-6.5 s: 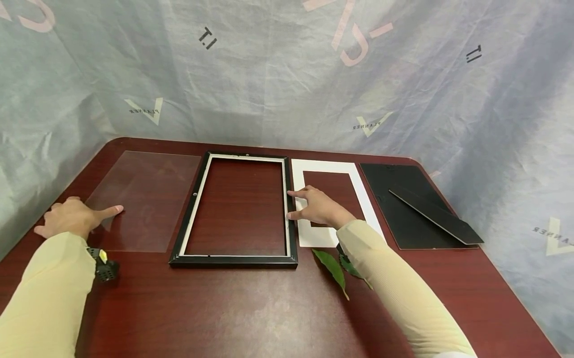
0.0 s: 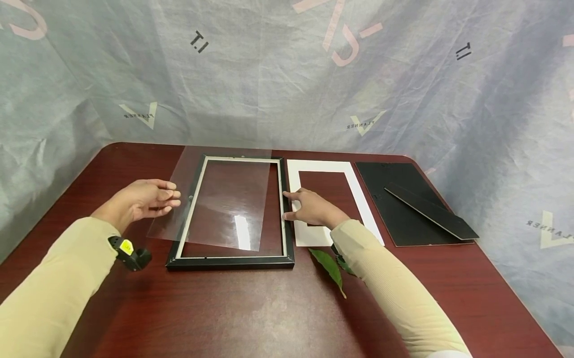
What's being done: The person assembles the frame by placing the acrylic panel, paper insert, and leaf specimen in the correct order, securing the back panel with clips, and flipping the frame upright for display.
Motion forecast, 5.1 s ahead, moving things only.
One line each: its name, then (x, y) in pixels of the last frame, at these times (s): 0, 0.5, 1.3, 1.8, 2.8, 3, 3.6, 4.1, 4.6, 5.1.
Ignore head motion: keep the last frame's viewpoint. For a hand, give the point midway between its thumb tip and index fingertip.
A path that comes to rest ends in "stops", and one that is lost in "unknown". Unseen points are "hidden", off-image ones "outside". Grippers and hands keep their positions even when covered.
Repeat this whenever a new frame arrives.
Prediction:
clear acrylic panel: (216, 195) (227, 198) (233, 201) (235, 202) (235, 205) stops
left hand: (179, 190) (190, 199) (197, 204) (200, 206) (196, 216) (197, 217) (202, 218) (196, 208) (191, 204) (191, 203)

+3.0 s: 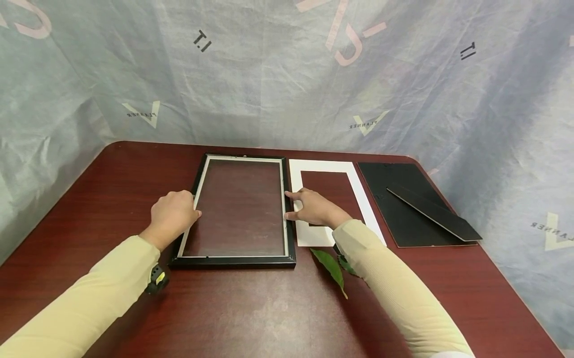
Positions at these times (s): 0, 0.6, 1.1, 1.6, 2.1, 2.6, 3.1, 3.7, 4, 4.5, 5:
left hand: (199, 216) (204, 218) (199, 207) (193, 203) stops
right hand: (287, 204) (287, 203) (287, 203) (287, 203) (287, 203) (288, 203) (301, 196) (326, 188) (340, 188) (361, 191) (369, 200)

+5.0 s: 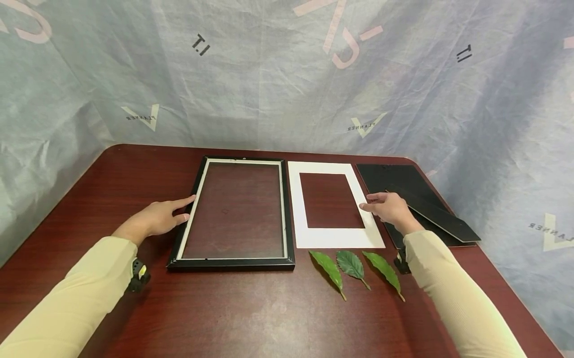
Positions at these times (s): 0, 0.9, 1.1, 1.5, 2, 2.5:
right hand: (368, 202) (368, 219) (369, 219) (371, 216) (369, 213) (377, 203)

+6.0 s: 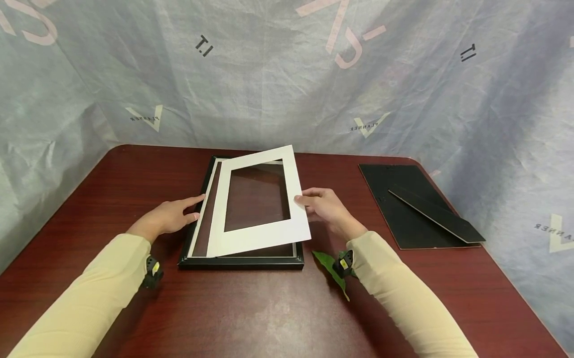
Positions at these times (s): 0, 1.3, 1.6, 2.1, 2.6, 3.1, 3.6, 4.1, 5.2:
white paper mat insert: (257, 198) (248, 202) (247, 203) (248, 204) (248, 206) (248, 206) (249, 205) stops
right hand: (299, 198) (292, 214) (292, 216) (290, 207) (288, 210) (293, 205) (294, 204) (296, 204) (305, 193)

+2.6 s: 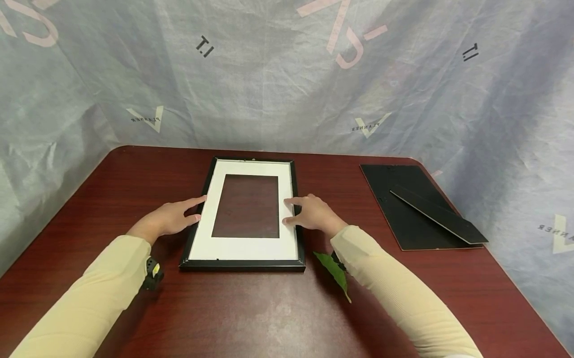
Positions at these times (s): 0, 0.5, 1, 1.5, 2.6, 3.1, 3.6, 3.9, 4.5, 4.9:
right hand: (289, 211) (294, 206) (295, 205) (297, 204) (306, 194) (313, 193) (329, 195) (335, 202) (344, 222) (349, 237)

